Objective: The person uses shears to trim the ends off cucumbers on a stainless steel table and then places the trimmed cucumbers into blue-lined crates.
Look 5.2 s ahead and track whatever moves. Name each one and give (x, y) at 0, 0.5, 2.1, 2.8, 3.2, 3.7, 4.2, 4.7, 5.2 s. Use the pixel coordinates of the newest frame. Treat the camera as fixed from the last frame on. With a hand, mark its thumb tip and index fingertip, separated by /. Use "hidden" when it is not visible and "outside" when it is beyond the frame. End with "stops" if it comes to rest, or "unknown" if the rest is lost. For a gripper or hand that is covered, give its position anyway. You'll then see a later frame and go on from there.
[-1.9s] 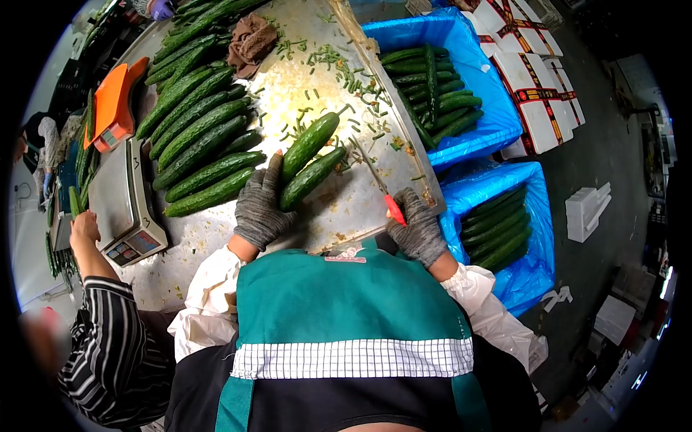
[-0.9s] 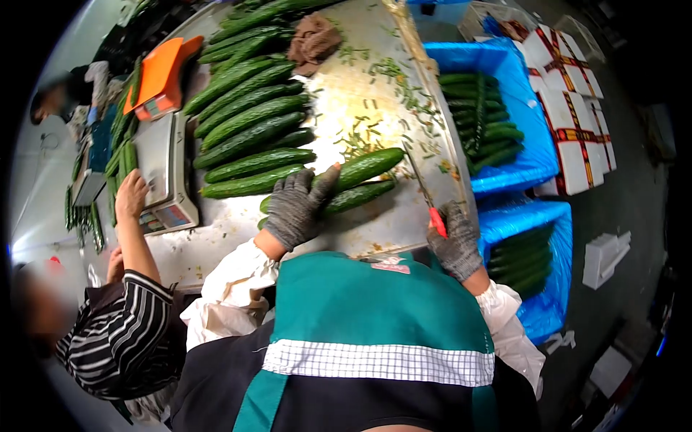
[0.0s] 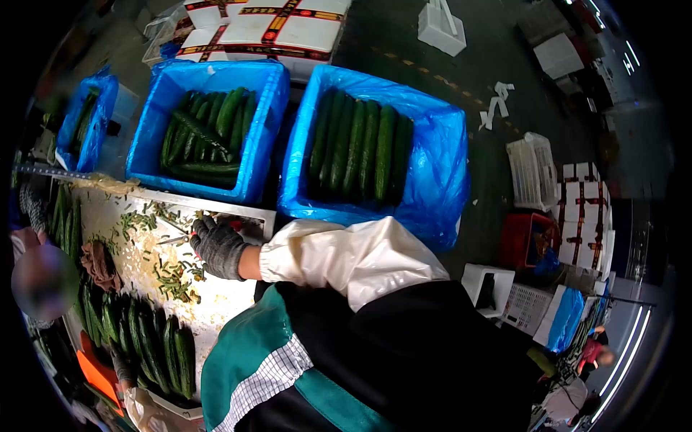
bunch of cucumbers: (383, 151) (383, 151) (383, 151) (385, 156) (392, 150) (395, 146) (396, 143) (395, 146) (414, 140)
left hand: (132, 355)/(109, 336) (130, 278)/(110, 254) (357, 191)/(358, 185) (366, 168)/(363, 183) (371, 165)/(368, 174) (382, 153)/(380, 165) (393, 159)/(388, 164) (392, 157)/(388, 160) (413, 152)/(411, 158)
right hand: (206, 260)/(196, 236) (403, 167)/(414, 173) (402, 198)/(396, 176) (399, 158)/(397, 174) (401, 155)/(405, 166) (403, 159)/(409, 164) (405, 161)/(406, 164) (408, 162)/(394, 164) (433, 153)/(416, 155)

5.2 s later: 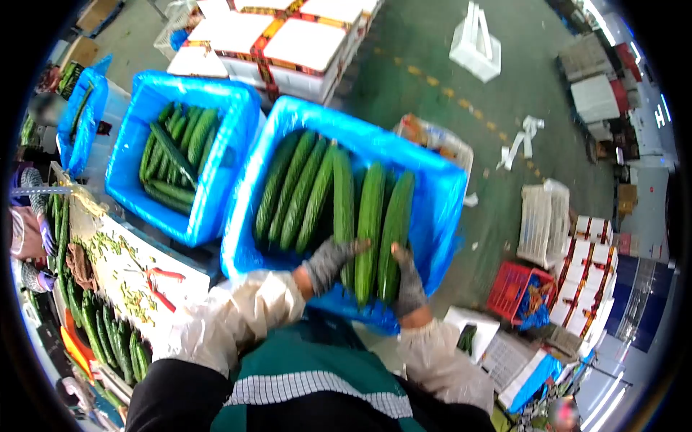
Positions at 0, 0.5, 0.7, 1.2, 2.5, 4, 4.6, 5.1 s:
bunch of cucumbers: (371, 229) (335, 264) (256, 248) (108, 403) (145, 390) (141, 408) (135, 403) (135, 403)
dark green cucumber: hidden hidden hidden hidden hidden (128, 371) (132, 354) (133, 350)
thick lighter green cucumber: hidden hidden hidden (120, 379) (162, 379) (151, 365) stops
left hand: (367, 242)/(373, 238) (348, 291)/(346, 248) (279, 312)/(264, 248) (136, 398)/(135, 376) (159, 380)/(164, 364) (173, 390)/(189, 379) (183, 404)/(188, 394) (156, 396)/(147, 384)
right hand: (397, 244)/(382, 233) (393, 292)/(367, 271) (351, 300)/(332, 262) (126, 398)/(102, 354) (146, 378)/(150, 371) (151, 367)/(132, 357) (129, 319)/(127, 308) (134, 324)/(134, 315)

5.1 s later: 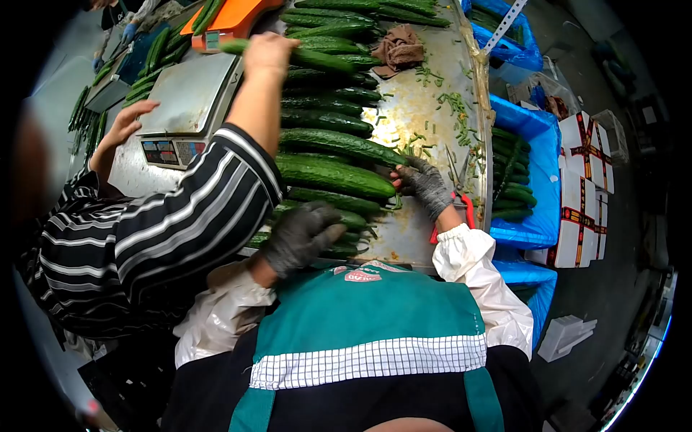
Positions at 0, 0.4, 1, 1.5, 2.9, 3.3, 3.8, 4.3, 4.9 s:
red-handled shears: (458, 194) (458, 194) (458, 194) (456, 189) (427, 196) (427, 197) (428, 196) (450, 199) (455, 205)
dark green cucumber: (337, 145) (349, 152) (355, 147) (364, 141) (352, 155) (351, 156) (353, 155) (312, 99) (316, 95)
left hand: (336, 227)/(343, 204) (353, 161)/(362, 126) (375, 164)/(374, 136) (384, 159)/(371, 132) (366, 165)/(357, 148) (365, 164)/(354, 148) (367, 164)/(354, 146) (340, 109)/(337, 80) (287, 87)/(291, 76)
right hand: (399, 167)/(399, 159) (397, 180)/(401, 165) (433, 237)/(462, 222) (442, 224)/(466, 202) (431, 233)/(440, 207) (430, 233)/(440, 206) (430, 232)/(439, 205) (440, 233)/(450, 212) (443, 233)/(455, 212)

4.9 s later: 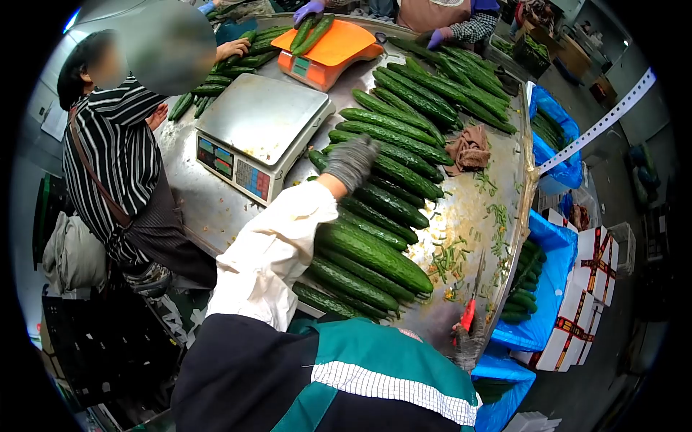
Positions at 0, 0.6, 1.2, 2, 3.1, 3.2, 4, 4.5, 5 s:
red-handled shears: (471, 305) hidden hidden (496, 326) (462, 325) (463, 323) (460, 315) (458, 307) (468, 313)
thick lighter green cucumber: (370, 253) (370, 253) (370, 253) (370, 253) (375, 247) (385, 241) (400, 262) (401, 245) (380, 179)
left hand: (369, 158)/(375, 148) (327, 152)/(322, 146) (342, 147)/(331, 139) (474, 297)/(482, 272) (373, 265)/(380, 236) (379, 263)/(384, 231) (397, 282)/(395, 258) (396, 261)/(395, 234) (378, 191)/(387, 166)

